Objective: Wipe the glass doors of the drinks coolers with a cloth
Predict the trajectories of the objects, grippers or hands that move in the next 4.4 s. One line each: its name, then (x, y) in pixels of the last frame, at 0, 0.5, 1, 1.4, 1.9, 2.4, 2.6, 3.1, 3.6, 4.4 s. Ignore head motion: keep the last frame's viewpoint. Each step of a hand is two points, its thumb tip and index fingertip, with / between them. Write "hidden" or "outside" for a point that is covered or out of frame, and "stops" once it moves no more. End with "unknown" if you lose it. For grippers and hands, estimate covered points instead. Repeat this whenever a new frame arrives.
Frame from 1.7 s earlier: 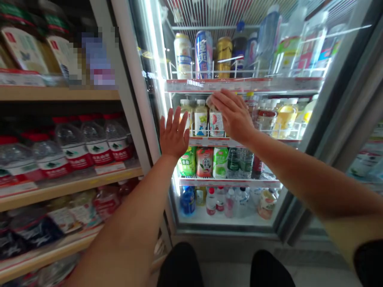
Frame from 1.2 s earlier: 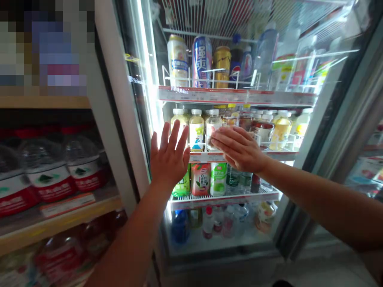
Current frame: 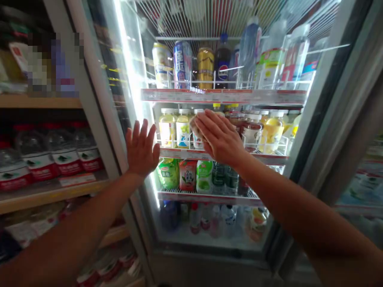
small pale patterned cloth: (197, 127) (197, 132) (168, 124) (175, 126) (190, 88) (172, 109) (194, 67) (187, 100) (188, 105) (176, 121)
right hand: (206, 139)/(194, 117) (208, 142)/(191, 130) (179, 129)/(159, 113) (184, 128)/(171, 124) (196, 105)/(181, 87) (186, 114)/(167, 105) (196, 83)/(187, 71) (189, 106)/(183, 101) (192, 112)/(180, 94) (189, 130)/(165, 119)

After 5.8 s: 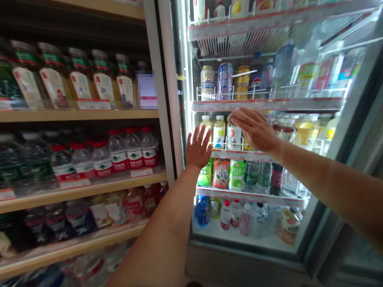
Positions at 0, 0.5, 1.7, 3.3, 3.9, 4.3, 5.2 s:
small pale patterned cloth: (233, 120) (234, 113) (244, 119) (218, 142) (216, 142) (216, 142) (230, 143)
right hand: (243, 126)/(229, 116) (241, 124)/(230, 110) (250, 128)/(239, 115) (193, 155)/(183, 142) unknown

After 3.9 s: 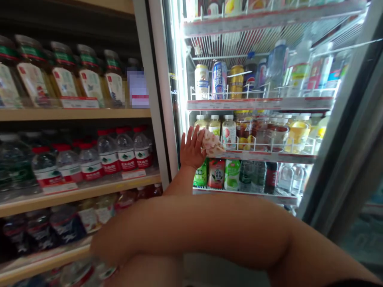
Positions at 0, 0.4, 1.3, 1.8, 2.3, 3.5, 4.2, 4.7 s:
small pale patterned cloth: (211, 142) (211, 142) (225, 143) (233, 132) (247, 136) (231, 127) (235, 124) (234, 149)
left hand: (206, 147)/(203, 130) (206, 146)/(203, 130) (224, 146)/(230, 133) (229, 139)/(239, 122) (239, 137)/(256, 129) (225, 129)/(236, 121) (232, 134)/(242, 122) (226, 147)/(244, 146)

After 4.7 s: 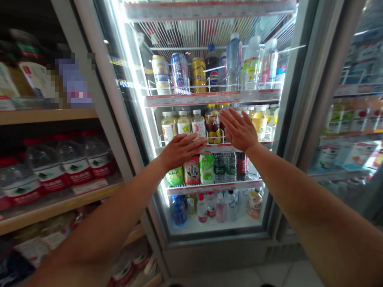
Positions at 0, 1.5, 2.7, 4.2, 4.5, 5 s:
small pale patterned cloth: (197, 146) (177, 108) (186, 116) (186, 109) (185, 97) (182, 88)
left hand: (190, 144)/(206, 142) (174, 119)/(186, 107) (182, 121)/(196, 112) (185, 116)/(195, 104) (182, 108)/(194, 96) (179, 102)/(190, 87)

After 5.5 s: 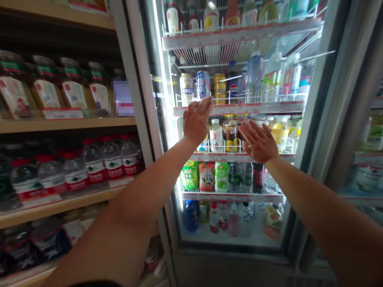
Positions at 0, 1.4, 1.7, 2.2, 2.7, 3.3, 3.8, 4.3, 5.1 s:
small pale patterned cloth: (207, 106) (216, 156) (199, 132) (204, 158) (204, 163) (188, 132) (188, 128) (209, 140) (234, 135)
left hand: (204, 117)/(215, 104) (210, 154)/(225, 151) (196, 140)/(204, 126) (196, 159)/(210, 155) (199, 166)/(214, 165) (184, 143)/(198, 135) (192, 142)/(196, 129) (209, 153)/(216, 139) (221, 146)/(237, 133)

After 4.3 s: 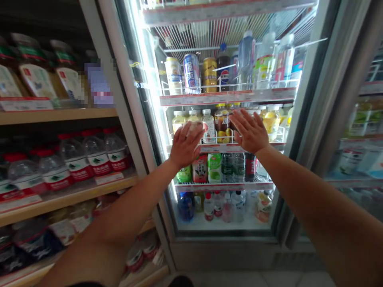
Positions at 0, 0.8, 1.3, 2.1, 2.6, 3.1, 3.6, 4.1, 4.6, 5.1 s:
small pale patterned cloth: (199, 131) (224, 125) (207, 157) (195, 137) (194, 135) (201, 122) (229, 113) (252, 130) (251, 157) (232, 160)
left hand: (199, 145)/(205, 129) (211, 137)/(227, 123) (184, 143)/(181, 124) (180, 141)/(176, 126) stops
right hand: (235, 131)/(230, 115) (232, 131)/(229, 112) (212, 160)/(201, 156) (200, 144)/(188, 131) (197, 135)/(184, 131) (206, 129)/(195, 123) (231, 123)/(221, 114) (254, 135)/(245, 125) (257, 157)/(243, 153) (238, 161)/(223, 156)

